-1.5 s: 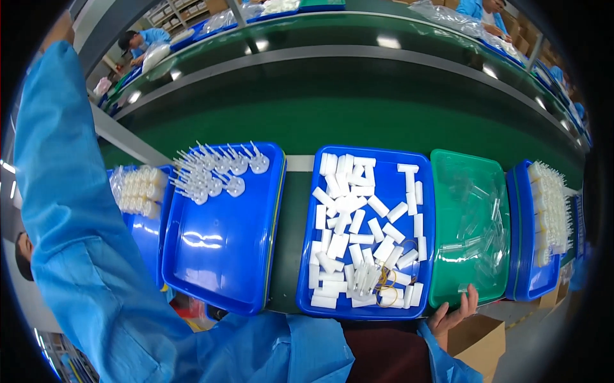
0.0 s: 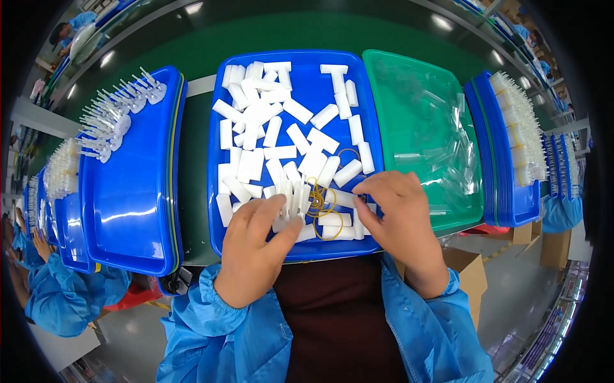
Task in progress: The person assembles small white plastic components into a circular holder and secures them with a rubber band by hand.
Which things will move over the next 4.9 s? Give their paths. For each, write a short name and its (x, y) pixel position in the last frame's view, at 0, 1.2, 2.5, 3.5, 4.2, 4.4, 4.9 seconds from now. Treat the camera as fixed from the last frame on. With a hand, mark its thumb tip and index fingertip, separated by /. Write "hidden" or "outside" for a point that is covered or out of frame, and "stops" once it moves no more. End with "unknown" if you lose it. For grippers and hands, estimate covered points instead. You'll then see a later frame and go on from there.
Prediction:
white circular pronged holder: (293, 206) (298, 227) (322, 243) (317, 242) (295, 240) (299, 240) (306, 238)
white plastic block: (339, 198) (339, 198) (348, 197) (326, 252) (296, 236) (300, 237) (311, 240)
white plastic block: (348, 172) (348, 172) (348, 172) (348, 172) (348, 172) (322, 168) (325, 166)
left hand: (283, 237)/(295, 223) (290, 250)/(284, 241) (308, 272)/(318, 268) (306, 265)/(308, 255) (284, 268)/(281, 256) (286, 269)/(286, 257) (289, 268)/(300, 263)
right hand: (363, 200)/(362, 191) (354, 195)/(339, 168) (355, 195)/(350, 171) (340, 239)/(331, 229) (334, 169)/(323, 161) (338, 164)/(327, 158) (346, 171)/(336, 163)

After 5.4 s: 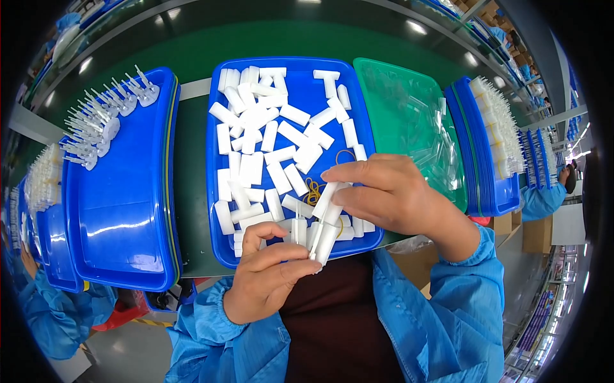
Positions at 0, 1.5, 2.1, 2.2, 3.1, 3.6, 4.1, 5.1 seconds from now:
white plastic block: (329, 201) (325, 235) (322, 255) (323, 251) hidden hidden hidden hidden
white plastic block: (309, 158) (309, 158) (309, 158) (309, 158) (311, 159) (306, 194) (305, 205) (308, 218)
right hand: (350, 206)/(347, 197) (351, 235)/(346, 230) (351, 253)/(343, 249) (343, 216)/(333, 202) (321, 169)/(303, 159) (317, 190)/(297, 179) (316, 201)/(293, 182) (319, 208)/(305, 201)

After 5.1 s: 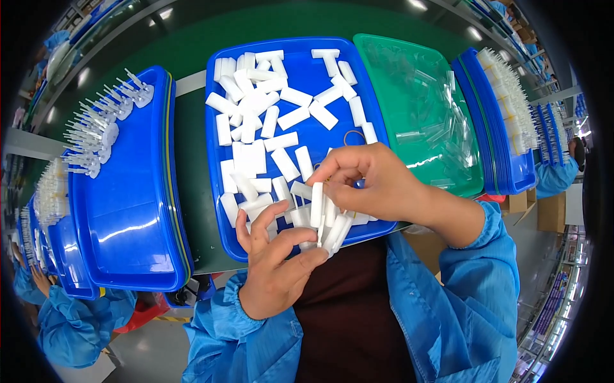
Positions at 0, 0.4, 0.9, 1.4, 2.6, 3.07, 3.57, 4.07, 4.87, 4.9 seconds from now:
white circular pronged holder: (324, 233) (334, 231) (339, 218) (339, 215) (328, 223) (309, 221) (312, 213) (314, 214) (316, 219) (316, 219)
white plastic block: (318, 204) (338, 224) hidden hidden hidden hidden hidden hidden hidden hidden
clear plastic sleeve: hidden hidden (411, 135) (411, 135) (411, 135) (402, 153) (388, 178) (357, 197) (355, 203) (355, 203)
left hand: (314, 259)/(325, 258) (317, 257)/(329, 257) (322, 249)/(313, 210) (321, 236)/(316, 200) (319, 242)/(321, 225) (312, 235)/(313, 218) (320, 231)/(324, 206) (322, 231)/(323, 206) (328, 233)/(323, 211) (328, 233)/(323, 211)
right hand: (329, 193)/(314, 186) (354, 215)/(343, 210) (365, 198)/(364, 191) (358, 215)/(348, 185) (373, 229)/(371, 203) (410, 148)/(403, 136) (396, 183)/(391, 159) (355, 208)/(349, 167) (356, 214)/(355, 187) (357, 214)/(355, 188)

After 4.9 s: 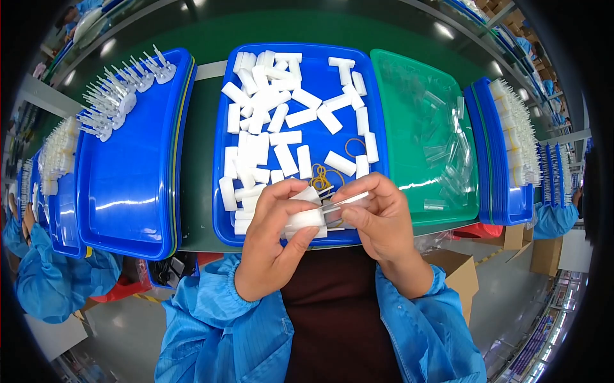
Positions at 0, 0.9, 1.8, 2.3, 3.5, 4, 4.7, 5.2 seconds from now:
white circular pronged holder: (305, 214) (300, 212) (305, 222) (312, 228) (305, 208) (308, 208) (304, 206) (303, 209)
clear plastic sleeve: (345, 205) (330, 211) (314, 234) hidden hidden hidden hidden hidden
clear plastic sleeve: hidden hidden hidden hidden (401, 161) (366, 196) (345, 202) (338, 208)
left hand: (315, 229)/(313, 208) (310, 222)/(309, 209) (302, 336)/(264, 201) (313, 247)/(316, 224) (312, 228)/(314, 205) (315, 227)/(315, 205) (314, 223)/(310, 204) (314, 221)/(312, 209)
right hand: (345, 215)/(347, 190) (344, 212)/(342, 192) (320, 240)/(319, 222) (327, 260)/(327, 244) (403, 168)/(400, 151) (368, 204)/(371, 163) (347, 207)/(343, 172) (348, 213)/(348, 190)

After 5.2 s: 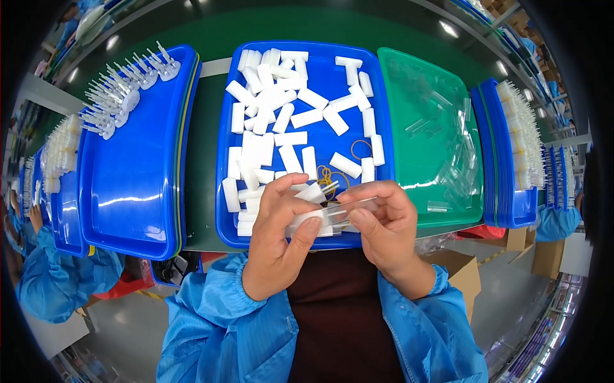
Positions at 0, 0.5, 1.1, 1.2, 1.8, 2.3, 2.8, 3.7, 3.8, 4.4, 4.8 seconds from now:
white circular pronged holder: (309, 211) (310, 210) (309, 216) (311, 218) (315, 228) (323, 221) (320, 218) stops
clear plastic sleeve: (343, 210) (337, 210) (328, 222) (321, 230) hidden hidden hidden hidden hidden hidden hidden
clear plastic sleeve: hidden hidden (416, 125) (416, 125) (416, 125) (416, 125) (413, 140) (398, 189) (367, 198) (357, 204) (354, 209)
left hand: (320, 223)/(318, 210) (319, 220)/(318, 210) (332, 243)/(315, 197) (323, 287)/(298, 183) (323, 257)/(322, 219) (326, 242)/(325, 212) (326, 236)/(318, 213) (331, 231)/(327, 210) stops
right hand: (354, 215)/(354, 191) (356, 212)/(351, 189) (344, 221)/(343, 204) (332, 232)/(330, 214) (333, 258)/(334, 249) (349, 250)/(349, 249) (419, 144)/(413, 133) (412, 197)/(417, 162) (390, 200)/(389, 168) (376, 205)/(372, 179) (375, 210)/(372, 185)

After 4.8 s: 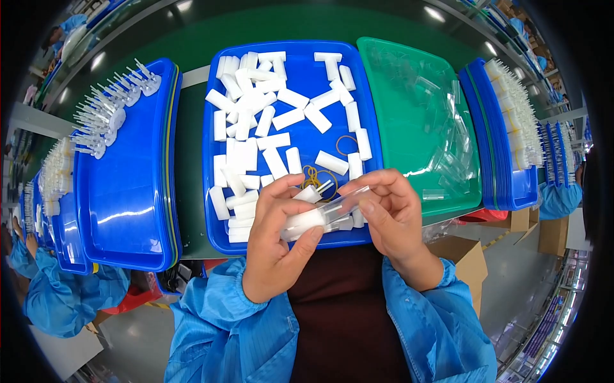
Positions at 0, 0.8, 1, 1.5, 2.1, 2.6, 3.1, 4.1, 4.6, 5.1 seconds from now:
white circular pronged holder: (306, 214) (304, 214) (304, 214) (310, 214) (300, 225) (306, 224) (312, 227) (310, 212) stops
clear plastic sleeve: (341, 206) (334, 214) (334, 214) (340, 212) (314, 236) (312, 240) hidden hidden hidden hidden
clear plastic sleeve: hidden hidden hidden hidden hidden hidden hidden (381, 182) (355, 193) (345, 205)
left hand: (318, 228)/(312, 211) (313, 222)/(312, 215) (315, 222)/(312, 215) (323, 230)/(317, 213) (294, 284)/(269, 191) (303, 276)/(276, 192) (310, 247)/(305, 225) (312, 230)/(310, 208) stops
right hand: (364, 205)/(359, 180) (358, 217)/(362, 193) (360, 215)/(361, 191) (364, 208)/(362, 192) (337, 242)/(339, 226) (331, 248)/(335, 241) (392, 204)/(396, 184) (383, 198)/(396, 147) (362, 206)/(371, 166) (353, 206)/(357, 180)

